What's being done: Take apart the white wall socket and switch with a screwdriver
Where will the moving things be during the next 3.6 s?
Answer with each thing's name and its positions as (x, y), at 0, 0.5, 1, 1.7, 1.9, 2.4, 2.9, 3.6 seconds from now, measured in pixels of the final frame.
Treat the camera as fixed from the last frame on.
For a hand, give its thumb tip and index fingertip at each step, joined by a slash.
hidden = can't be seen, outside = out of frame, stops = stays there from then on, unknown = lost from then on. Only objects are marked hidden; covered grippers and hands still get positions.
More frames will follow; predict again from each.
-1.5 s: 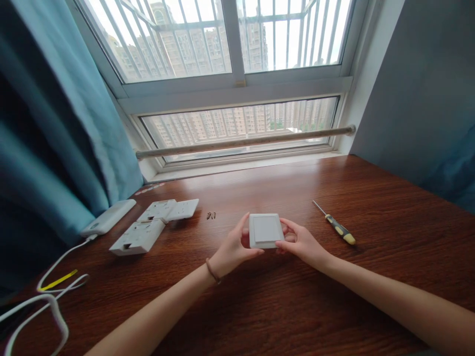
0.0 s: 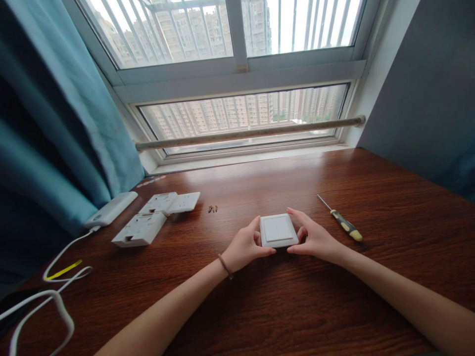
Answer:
white square switch frame: (278, 230) (278, 231) (278, 231) (278, 229) (278, 229) (277, 227) (284, 232) (291, 259)
left hand: (275, 253)/(268, 223) (274, 253)/(268, 223) (275, 252)/(262, 215) (273, 249)/(261, 216) (273, 247)/(262, 216) (272, 246)/(263, 212) (278, 262)/(268, 218) (286, 288)/(279, 229)
right hand: (289, 250)/(287, 210) (289, 247)/(287, 210) (289, 247)/(286, 211) (288, 247)/(288, 212) (288, 246)/(287, 212) (287, 244)/(288, 210) (297, 252)/(300, 197) (296, 293)/(294, 232)

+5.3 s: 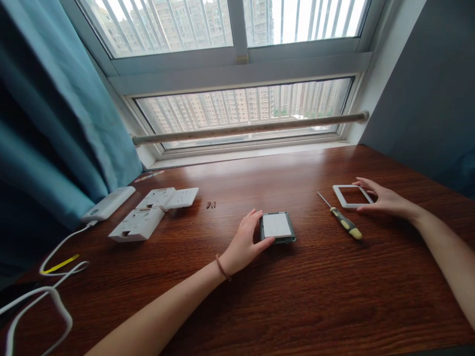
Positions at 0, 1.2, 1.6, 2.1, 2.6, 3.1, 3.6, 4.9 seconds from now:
yellow and black screwdriver: (342, 219) (342, 219) (342, 219) (334, 215) (320, 206) (320, 212) (317, 221) (316, 222)
left hand: (273, 239)/(266, 214) (272, 240)/(267, 215) (271, 239)/(265, 215) (272, 240)/(265, 214) (286, 242)/(281, 211) (287, 243)/(284, 216) (287, 243)/(284, 216) (286, 242)/(281, 212)

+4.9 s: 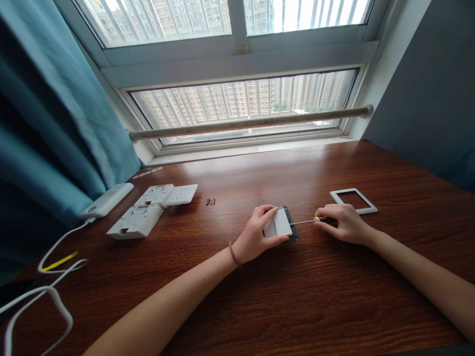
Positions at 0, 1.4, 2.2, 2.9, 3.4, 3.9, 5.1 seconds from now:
white switch rocker: (283, 222) (364, 199) (363, 200) stops
white switch rocker: (271, 226) (272, 229) (272, 228) (275, 227) (274, 227) (273, 224) (283, 233)
yellow and black screwdriver: (318, 220) (397, 209) (326, 212) (312, 222) (312, 221) (310, 223) (306, 273)
left hand: (287, 240)/(282, 210) (275, 245)/(278, 213) (277, 244)/(278, 214) (279, 248)/(279, 214) (278, 247)/(279, 214) (278, 242)/(276, 213) (292, 266)/(280, 215)
right hand: (316, 224)/(319, 223) (381, 212)/(374, 204) (322, 220)/(332, 212) (304, 225)/(318, 224) (307, 224)/(323, 223) (301, 223)/(317, 227) (301, 254)/(293, 246)

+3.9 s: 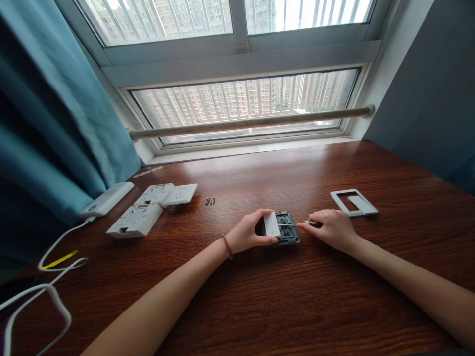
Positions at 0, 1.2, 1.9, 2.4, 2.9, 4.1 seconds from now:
white switch rocker: (272, 224) (282, 235) (347, 200) stops
yellow and black screwdriver: (310, 223) (305, 275) (370, 205) (361, 208) (334, 209) (339, 211)
left hand: (277, 243)/(275, 214) (290, 268)/(279, 216) (291, 259)/(287, 216) (292, 258)/(290, 217) (291, 257)/(288, 215) (286, 251)/(281, 211)
right hand: (301, 224)/(316, 228) (299, 256)/(292, 247) (368, 202)/(357, 200) (368, 207)/(356, 204) (330, 215)/(328, 210) (335, 211)/(334, 207)

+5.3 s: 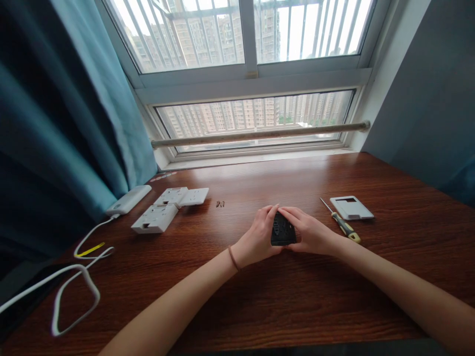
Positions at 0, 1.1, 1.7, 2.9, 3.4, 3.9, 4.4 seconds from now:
dark grey switch mechanism: (282, 228) (298, 211) (305, 208) (304, 205) (301, 209) (300, 209) (297, 213)
white square mounting box: (154, 219) hidden (269, 208) (280, 217) (282, 222) (282, 224) (284, 237)
right hand: (289, 244)/(277, 210) (301, 219)/(291, 209) (312, 215)/(294, 204) (311, 209)/(297, 203) (306, 214)/(296, 205) (305, 215)/(295, 206) (299, 232)/(299, 196)

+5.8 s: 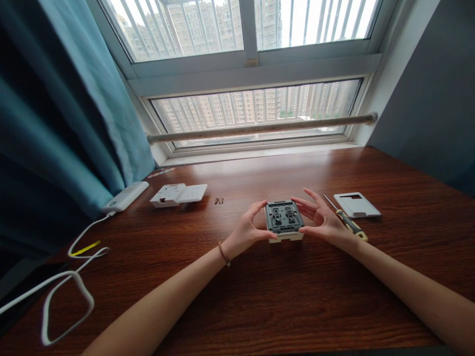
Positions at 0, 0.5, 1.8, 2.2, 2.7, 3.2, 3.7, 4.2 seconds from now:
left hand: (275, 237)/(269, 201) (276, 239)/(271, 204) (278, 244)/(277, 209) (277, 246)/(275, 210) (276, 247)/(275, 210) (275, 247)/(274, 209) (212, 199)/(213, 201) (216, 199)/(213, 202)
right hand: (302, 231)/(305, 191) (298, 231)/(300, 195) (300, 239)/(293, 201) (302, 239)/(292, 202) (301, 240)/(292, 203) (302, 241)/(290, 203) (346, 217)/(353, 219) (346, 226)/(351, 222)

